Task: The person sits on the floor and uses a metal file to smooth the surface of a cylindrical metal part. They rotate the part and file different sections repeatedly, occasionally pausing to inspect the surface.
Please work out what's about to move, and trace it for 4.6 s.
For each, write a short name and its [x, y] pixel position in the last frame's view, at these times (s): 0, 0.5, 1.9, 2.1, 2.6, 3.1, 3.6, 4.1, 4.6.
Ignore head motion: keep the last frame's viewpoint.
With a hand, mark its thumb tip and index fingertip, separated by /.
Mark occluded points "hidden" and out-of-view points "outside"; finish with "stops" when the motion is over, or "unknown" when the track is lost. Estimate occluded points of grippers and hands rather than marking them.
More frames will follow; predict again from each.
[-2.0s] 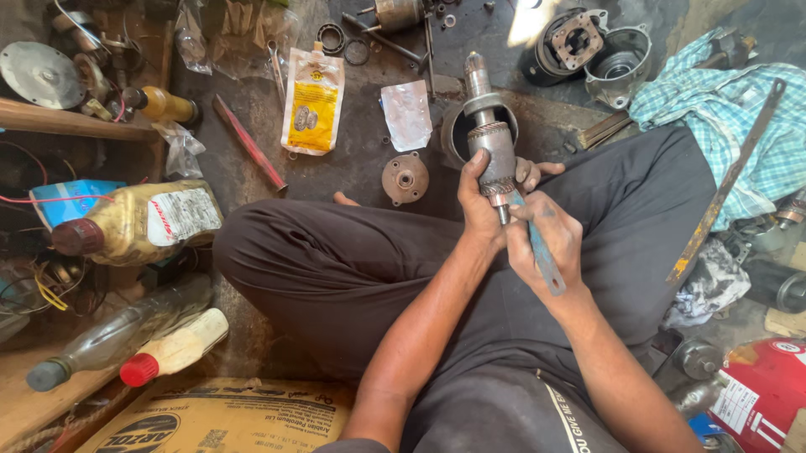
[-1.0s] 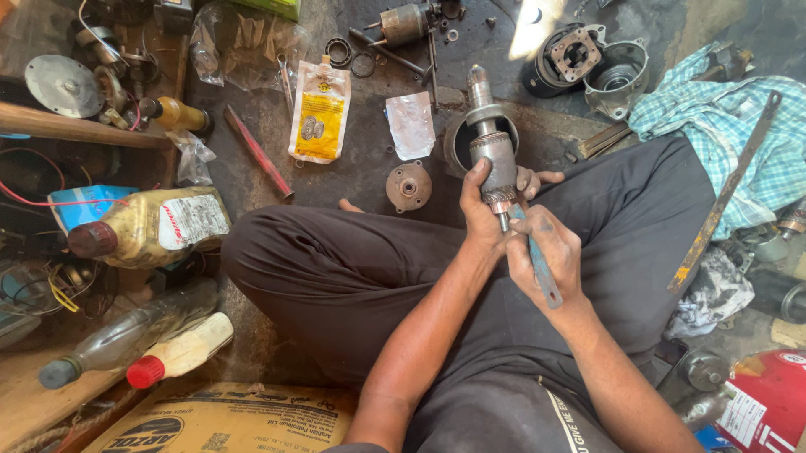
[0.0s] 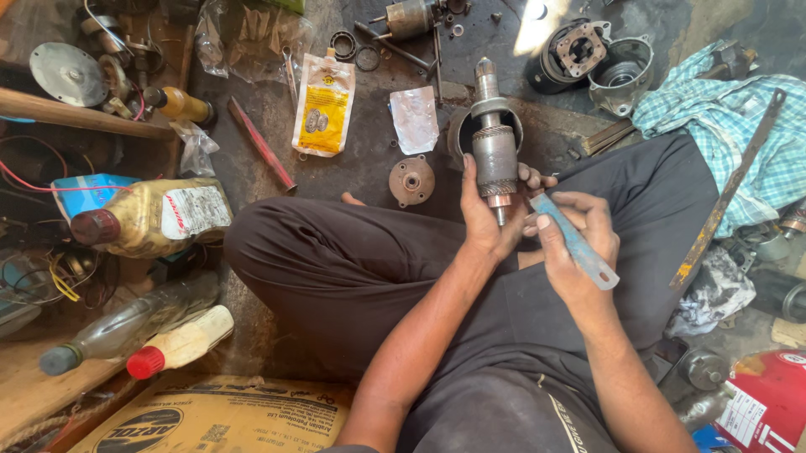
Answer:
short flat blue metal file blade: [574, 242] [553, 248] [542, 239] [541, 247] [558, 244] [552, 239] [530, 249] [529, 240] [531, 254]
left hand: [459, 155]/[520, 179] [460, 159]/[523, 164] [494, 155]/[528, 162] [488, 157]/[526, 165] [495, 157]/[530, 162] [495, 155]/[530, 163] stops
right hand: [543, 213]/[558, 198] [523, 220]/[537, 205] [519, 205]/[527, 195] [517, 209]/[526, 206] [526, 212]/[540, 197] [524, 208]/[532, 212] [518, 211]/[522, 202] stops

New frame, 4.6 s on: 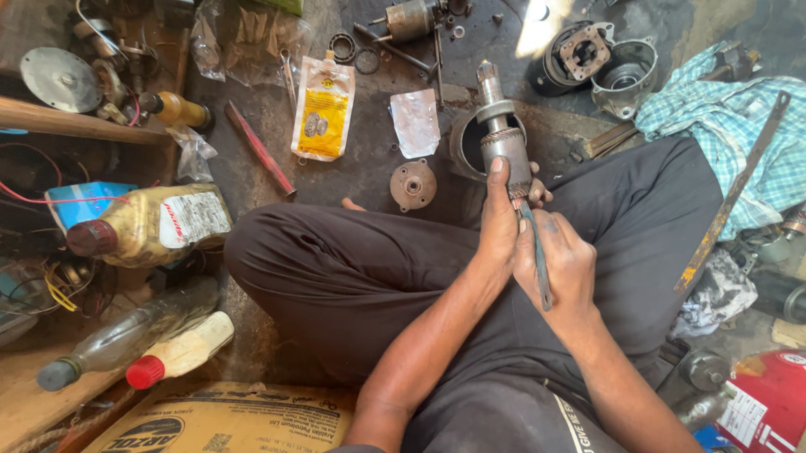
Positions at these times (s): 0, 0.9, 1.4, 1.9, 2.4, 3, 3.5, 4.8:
short flat blue metal file blade: [539, 258] [560, 250] [545, 241] [544, 243] [547, 241] [544, 253] [539, 247] [622, 261]
right hand: [525, 213]/[528, 201] [533, 213]/[533, 215] [530, 206]/[530, 202] [527, 211]/[526, 203] [527, 207]/[527, 207] [528, 218]/[526, 211] [526, 216]/[527, 206] [587, 222]/[594, 197]

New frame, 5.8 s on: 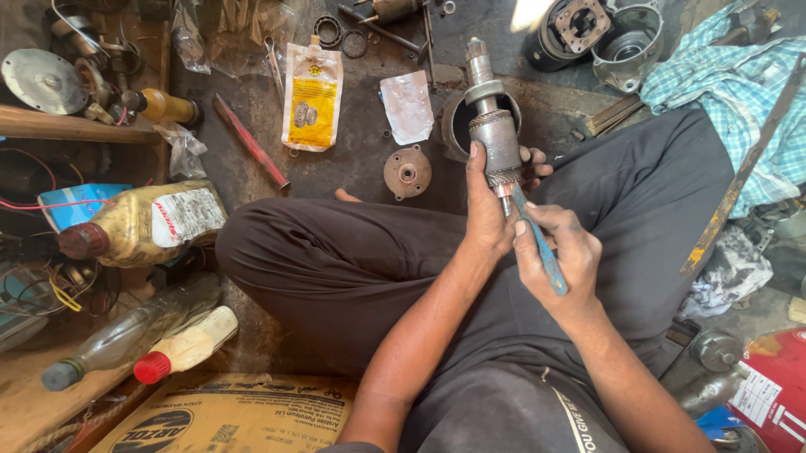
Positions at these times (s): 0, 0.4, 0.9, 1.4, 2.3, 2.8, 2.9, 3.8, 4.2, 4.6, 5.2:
right hand: [521, 220]/[534, 208] [518, 215]/[529, 208] [516, 221]/[527, 210] [532, 217]/[539, 200] [529, 216]/[532, 201] [525, 215]/[531, 209] [523, 215]/[530, 209] [537, 224]/[545, 208] [540, 219]/[541, 206] [530, 215]/[535, 206] [528, 219]/[531, 206]

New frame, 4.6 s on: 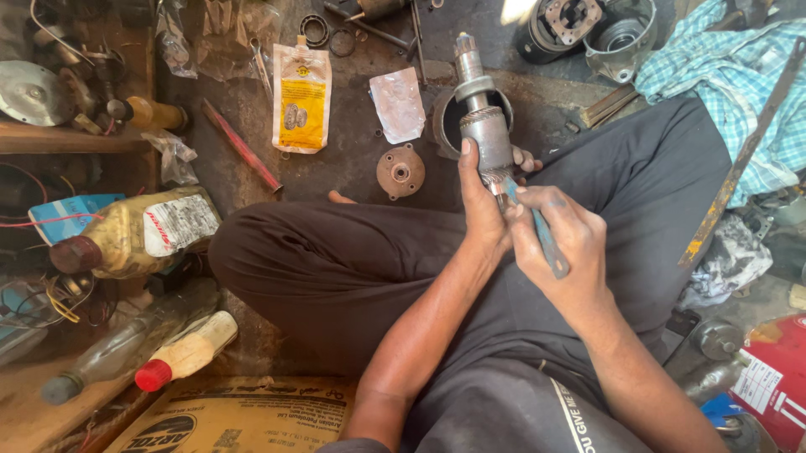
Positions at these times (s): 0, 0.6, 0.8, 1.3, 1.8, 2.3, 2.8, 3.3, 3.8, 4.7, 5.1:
short flat blue metal file blade: [539, 229] [533, 235] [534, 246] [525, 240] [550, 238] [540, 239] [545, 242] [542, 230] [543, 244] [543, 248] [542, 240]

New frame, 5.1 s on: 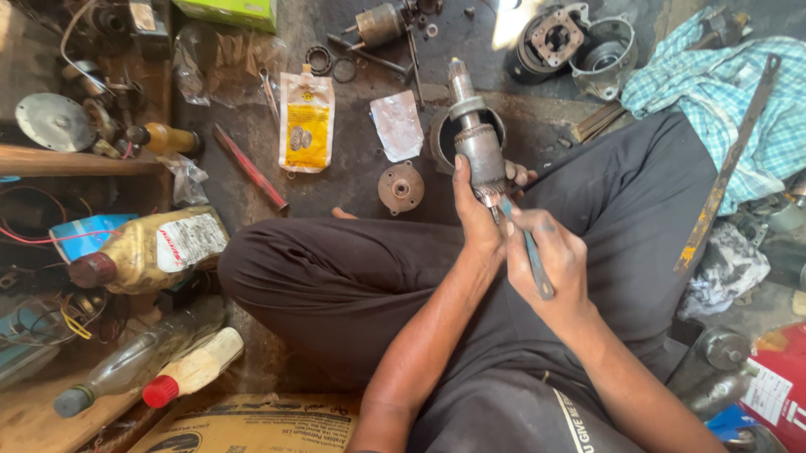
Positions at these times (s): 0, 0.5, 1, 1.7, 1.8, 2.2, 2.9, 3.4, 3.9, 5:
short flat blue metal file blade: [530, 249] [552, 243] [533, 242] [527, 239] [526, 248] [540, 254] [590, 132] [590, 132] [590, 132] [553, 110]
left hand: [454, 159]/[504, 175] [449, 157]/[502, 177] [446, 157]/[501, 181] [448, 159]/[502, 183] [447, 159]/[502, 181] [446, 157]/[502, 179] [469, 162]/[533, 162] [485, 282]/[466, 245] [561, 191]/[471, 148] [463, 190]/[437, 137]
right hand: [512, 222]/[516, 216] [528, 220]/[535, 209] [513, 219]/[518, 211] [510, 219]/[516, 213] [510, 222]/[515, 216] [516, 248]/[515, 239] [613, 179]/[612, 150] [651, 202]/[655, 197] [496, 179]/[496, 168] [556, 109]/[562, 103]

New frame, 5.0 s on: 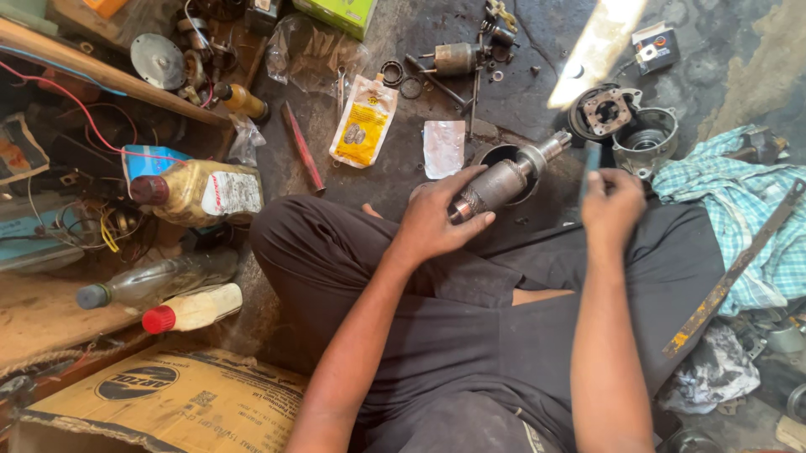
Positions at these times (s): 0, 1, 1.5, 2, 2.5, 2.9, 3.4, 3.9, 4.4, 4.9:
short flat blue metal file blade: [591, 172] [544, 227] [491, 206] [540, 179] [544, 174] [546, 168] [527, 170] [531, 172] [528, 173] [525, 165]
right hand: [594, 175]/[601, 172] [551, 232]/[557, 204] [497, 206]/[511, 185] [525, 189]/[555, 177] [529, 188]/[556, 171] [522, 185]/[553, 167] [519, 182]/[549, 159] [521, 182]/[552, 159] [521, 184]/[552, 161] [519, 181]/[548, 154]

